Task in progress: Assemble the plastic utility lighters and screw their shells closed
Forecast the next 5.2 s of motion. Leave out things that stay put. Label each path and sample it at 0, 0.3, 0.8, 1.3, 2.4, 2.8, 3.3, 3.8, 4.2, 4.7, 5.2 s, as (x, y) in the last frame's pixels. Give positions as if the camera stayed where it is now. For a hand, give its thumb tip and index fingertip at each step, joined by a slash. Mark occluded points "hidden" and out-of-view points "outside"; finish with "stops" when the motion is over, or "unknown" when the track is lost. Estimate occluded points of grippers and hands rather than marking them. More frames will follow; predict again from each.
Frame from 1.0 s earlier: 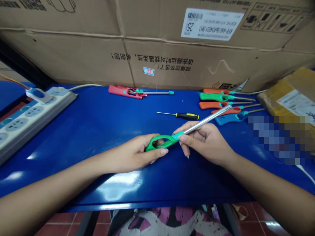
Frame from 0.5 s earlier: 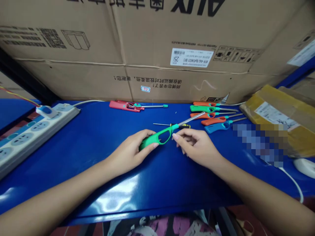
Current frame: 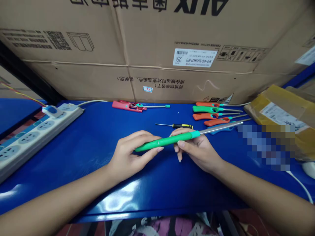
green utility lighter: (178, 138) (177, 143) (175, 137) (177, 135) (201, 119) (212, 118) (214, 116) stops
red utility lighter with loose shell: (134, 106) (134, 106) (134, 106) (134, 106) (134, 106) (135, 106) (134, 110) (107, 150) (142, 173) (179, 148) (173, 145)
left hand: (161, 149)/(162, 142) (161, 153)/(162, 147) (157, 145)/(156, 143) (156, 143)/(155, 145) (143, 129)/(147, 118) (134, 111)/(134, 101) (132, 114)/(132, 108) (103, 154)/(113, 142) (132, 177)/(144, 160) (166, 161)/(168, 139) (156, 149)/(163, 139)
right hand: (177, 143)/(173, 137) (176, 146)/(174, 140) (194, 124)/(181, 130) (196, 124)/(182, 120) (201, 121)/(191, 115) (209, 120)/(205, 116) (208, 128)/(210, 118) (185, 137)/(178, 128) (179, 178)/(173, 158) (195, 149)/(192, 145) (192, 149)/(182, 142)

